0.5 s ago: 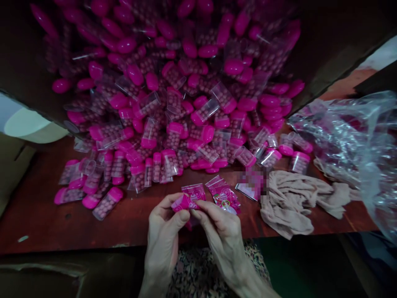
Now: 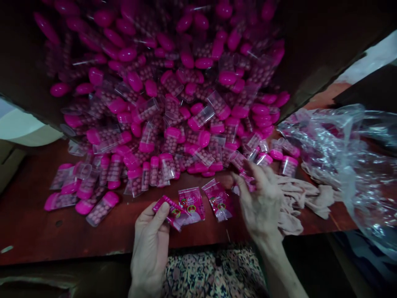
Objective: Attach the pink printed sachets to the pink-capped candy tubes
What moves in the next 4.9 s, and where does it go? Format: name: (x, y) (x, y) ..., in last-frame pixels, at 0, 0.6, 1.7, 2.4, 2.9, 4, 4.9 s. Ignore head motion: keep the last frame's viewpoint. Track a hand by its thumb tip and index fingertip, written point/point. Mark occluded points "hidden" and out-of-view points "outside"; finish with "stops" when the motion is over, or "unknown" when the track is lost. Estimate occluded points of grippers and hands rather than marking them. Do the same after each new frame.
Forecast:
pink printed sachet: (172, 212) (169, 201) (179, 205) (182, 205) (184, 202) (164, 193) (159, 197)
pink-capped candy tube: (237, 161) (244, 180) (208, 203) (212, 201) (204, 204) (180, 211) (176, 212)
left hand: (170, 202)/(167, 200) (166, 194)/(164, 192) (179, 201)/(171, 198) (196, 204)/(181, 187) (200, 209)/(189, 191) (175, 204)/(180, 202) (170, 205)/(175, 200)
right hand: (236, 173)/(238, 159) (230, 186)/(246, 178) (207, 200)/(214, 204) (210, 196)/(213, 199) (210, 200)/(208, 208) (188, 220)/(178, 218) (184, 216)/(180, 235)

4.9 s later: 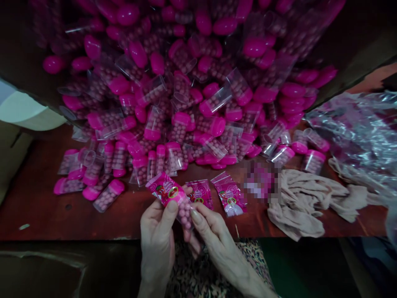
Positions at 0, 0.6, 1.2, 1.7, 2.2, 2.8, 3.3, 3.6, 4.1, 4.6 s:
pink printed sachet: (165, 190) (179, 199) hidden hidden hidden hidden hidden hidden hidden hidden
pink-capped candy tube: (183, 208) (193, 210) hidden hidden hidden hidden hidden hidden hidden hidden
pink printed sachet: (230, 195) (230, 195) (230, 195) (230, 195) (230, 195) (227, 191) (218, 204) (215, 210) (206, 204) (186, 201)
left hand: (176, 199)/(182, 194) (193, 208)/(197, 213) unknown
right hand: (191, 212)/(186, 230) (194, 215)/(202, 218) unknown

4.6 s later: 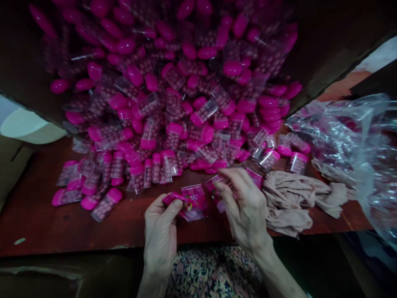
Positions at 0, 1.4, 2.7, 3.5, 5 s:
pink printed sachet: (181, 204) (174, 192) (177, 187) (174, 186) (182, 185)
pink-capped candy tube: (203, 151) (203, 206) (199, 209) (199, 210) (201, 208)
left hand: (183, 198)/(179, 197) (166, 183)/(168, 184) (188, 195)/(179, 181) (183, 194)/(193, 189) (183, 194)/(201, 190)
right hand: (215, 179)/(213, 173) (207, 219)/(213, 209) (201, 221)/(208, 210) (202, 222)/(206, 212) (203, 218)/(208, 206)

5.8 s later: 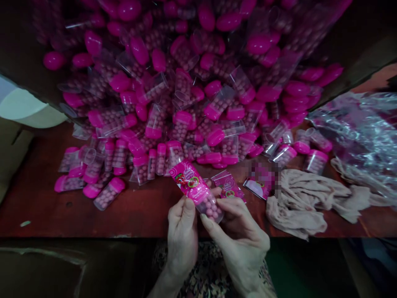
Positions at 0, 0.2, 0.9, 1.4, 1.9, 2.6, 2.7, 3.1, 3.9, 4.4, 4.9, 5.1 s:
pink printed sachet: (188, 180) (189, 180) (187, 184) (188, 186) (179, 189) (182, 188) (184, 188) (183, 187) (182, 188) (196, 190) (186, 185) (187, 186)
pink-capped candy tube: (208, 204) (208, 205) (210, 210) (211, 210) (204, 208) (205, 211) (206, 211) (203, 213) (203, 209) (212, 213) (200, 212) (202, 212)
left hand: (191, 196)/(206, 189) (189, 196)/(206, 190) (194, 198)/(204, 186) (198, 201)/(207, 187) (193, 195)/(202, 188) (190, 196)/(204, 194) (192, 197)/(206, 194) (189, 196)/(201, 190) (191, 197)/(201, 189) (203, 204)/(212, 199) (191, 196)/(205, 195) (194, 197)/(207, 195)
right hand: (207, 216)/(217, 205) (208, 216)/(217, 205) (206, 222)/(217, 204) (207, 222)/(219, 206) (203, 220)/(210, 204) (203, 226)/(205, 193) (203, 224)/(204, 194) (197, 225)/(203, 199) (200, 217)/(200, 207) (204, 221)/(213, 206) (195, 232)/(200, 211) (197, 229)/(201, 210)

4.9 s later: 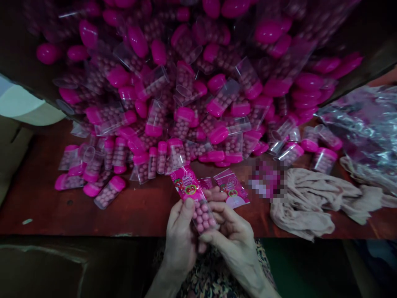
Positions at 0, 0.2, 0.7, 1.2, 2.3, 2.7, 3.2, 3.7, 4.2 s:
pink printed sachet: (187, 185) (189, 185) (183, 187) (194, 190) (202, 196) (206, 210) (219, 217) (216, 211) (217, 217)
pink-capped candy tube: (202, 213) (204, 213) (201, 208) (209, 211) (210, 209) (206, 207) (219, 214) (218, 211) (218, 215)
left hand: (193, 196)/(207, 195) (195, 197)/(210, 194) (187, 197)/(208, 192) (200, 203)/(214, 198) (206, 211)/(219, 219) (210, 223)/(216, 219) (215, 237)/(235, 237) (215, 224)/(223, 228) (215, 227)/(220, 215)
right hand: (197, 233)/(202, 212) (199, 231)/(203, 211) (206, 220)/(202, 211) (205, 223)/(206, 210) (195, 227)/(210, 227) (227, 220)/(237, 192) (215, 213)/(219, 200) (219, 204)/(221, 199) (230, 200)/(230, 206)

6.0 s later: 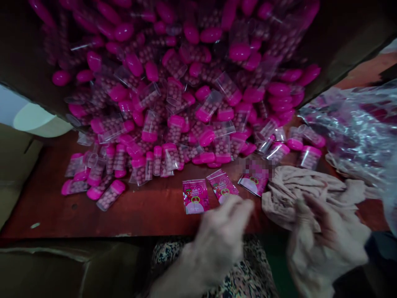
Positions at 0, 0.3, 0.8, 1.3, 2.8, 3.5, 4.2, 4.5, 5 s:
pink printed sachet: (195, 196) (193, 196) (192, 197) (189, 208) (171, 206) (162, 206) (167, 191) (167, 187) (172, 188)
pink-capped candy tube: (217, 132) (217, 132) (217, 132) (217, 132) (217, 132) (218, 142) (228, 157) (198, 200) (199, 202)
left hand: (240, 221)/(255, 209) (165, 200)/(168, 195) (170, 201)/(173, 196) (183, 197)/(181, 195) (165, 196)/(162, 196) (151, 197)/(148, 196) (154, 183)/(151, 182) (152, 176)/(155, 174) (157, 177)/(161, 177)
right hand: (297, 204)/(297, 192) (192, 199)/(192, 199) (196, 194)/(194, 206) (190, 214)/(196, 195) (193, 198)/(186, 200) (228, 161)/(227, 158) (216, 161)/(228, 156) (192, 205)/(205, 196) (192, 208)/(202, 195)

